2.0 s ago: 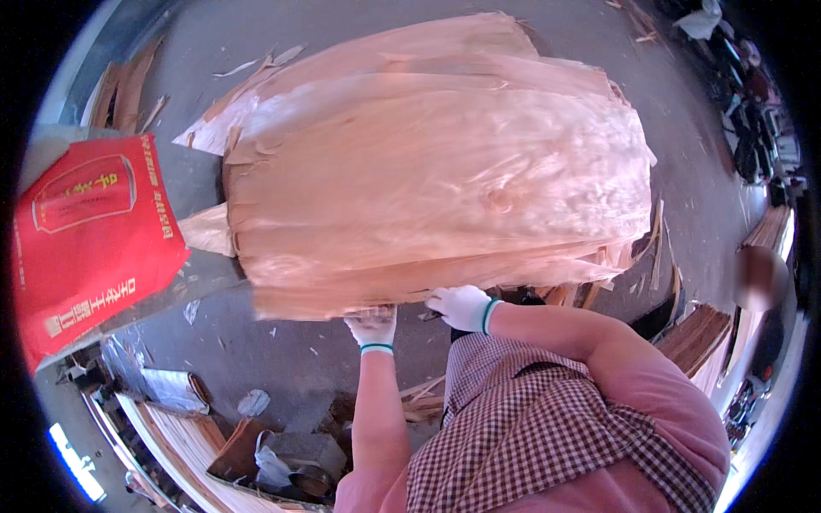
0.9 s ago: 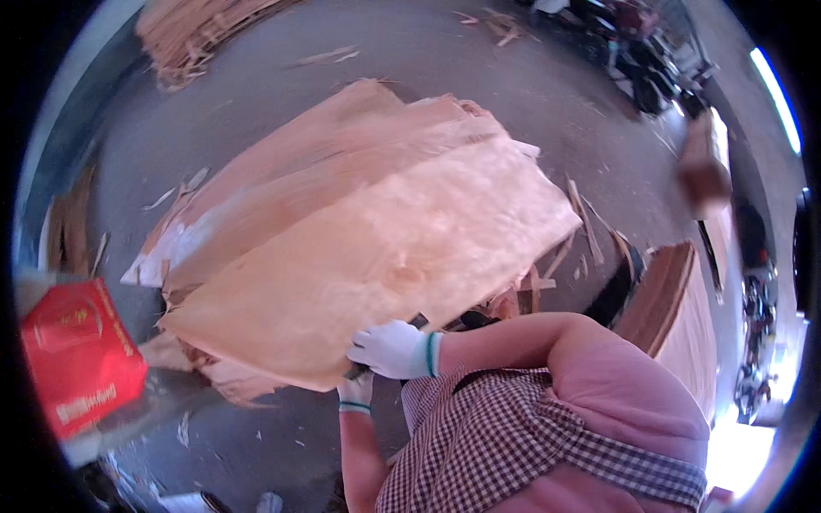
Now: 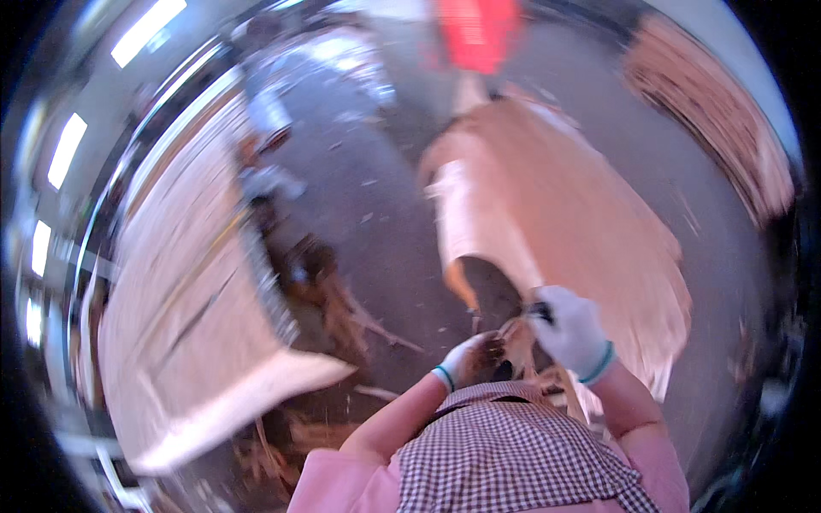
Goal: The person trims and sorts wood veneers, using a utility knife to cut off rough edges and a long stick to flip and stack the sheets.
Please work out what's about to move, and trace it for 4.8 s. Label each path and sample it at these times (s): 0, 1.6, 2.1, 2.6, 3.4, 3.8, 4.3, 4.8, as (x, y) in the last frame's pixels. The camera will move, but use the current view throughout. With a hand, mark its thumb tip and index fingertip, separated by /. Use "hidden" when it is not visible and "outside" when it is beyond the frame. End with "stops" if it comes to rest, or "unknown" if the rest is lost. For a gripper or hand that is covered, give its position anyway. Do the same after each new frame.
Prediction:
large thin wood veneer sheet: (494, 231) (170, 258) (133, 350) (125, 315) (164, 297) (185, 307) (155, 310) (164, 326)
black utility knife: (540, 312) hidden hidden (130, 211) (199, 348) (224, 343) (204, 286) (237, 332)
left hand: (487, 335)/(501, 335) (243, 455)/(275, 433) (146, 427)/(148, 372) (101, 366)/(108, 347) (153, 355)/(156, 349) (161, 362)/(165, 359) (133, 344)/(133, 342) (163, 367)/(165, 368)

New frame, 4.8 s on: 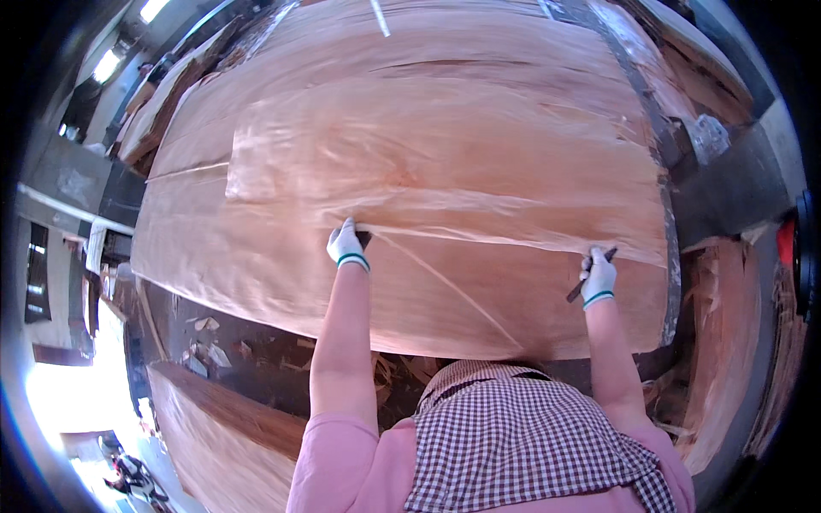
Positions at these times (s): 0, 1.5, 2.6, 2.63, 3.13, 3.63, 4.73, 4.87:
large thin wood veneer sheet: (430, 167) (451, 183) (422, 177) (425, 174) (425, 173) (450, 198) stops
black utility knife: (590, 274) (581, 275) (491, 206) (495, 205) (501, 201) (340, 234) (326, 219) (333, 210)
left hand: (347, 217)/(350, 221) (346, 238)/(352, 244) (377, 226)/(382, 234) (380, 221)/(384, 230) (358, 242)/(363, 251) (322, 245)/(303, 235) (332, 245)/(314, 233) (334, 236)/(319, 223)
right hand: (594, 245)/(593, 252) (585, 250)/(579, 255) (480, 215)/(492, 209) (482, 215)/(495, 209) (490, 220)/(502, 216) (348, 240)/(355, 239) (331, 222)/(339, 216) (338, 217)/(345, 213)

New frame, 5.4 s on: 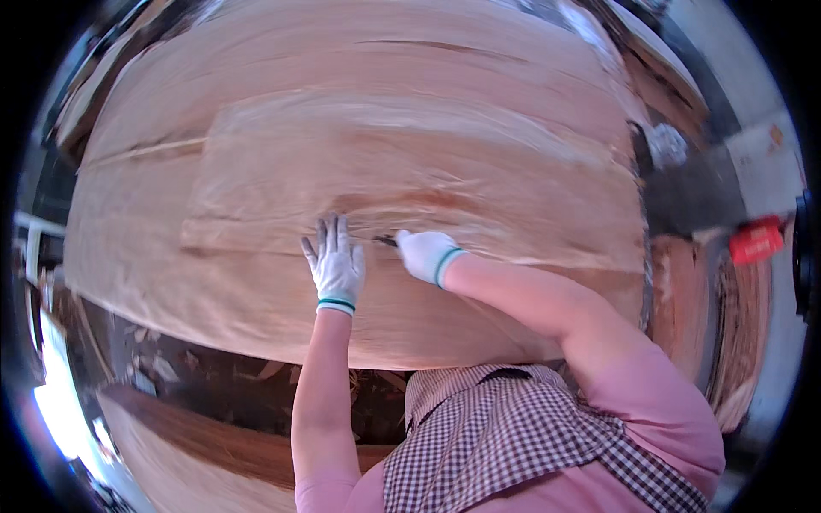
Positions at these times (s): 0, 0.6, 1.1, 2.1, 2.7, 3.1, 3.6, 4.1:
black utility knife: (387, 240) (537, 250) (670, 251) (276, 221) (516, 191) (600, 210) (596, 238) (490, 276)
long narrow veneer strip: hidden hidden (442, 277) (442, 277) (442, 277) (442, 277) (442, 277) (428, 260)
left hand: (351, 244)/(333, 219) (507, 259)/(502, 225) (509, 268)/(504, 235) (362, 244)/(341, 223) (393, 208)/(376, 189) (473, 221)/(460, 193) (484, 216)/(470, 187) (393, 273)/(402, 263)
right hand: (401, 249)/(408, 244) (554, 261)/(551, 256) (670, 259)/(670, 256) (287, 220)/(292, 213) (528, 201)/(521, 196) (607, 217)/(603, 214) (591, 243)/(593, 234) (497, 280)/(497, 268)

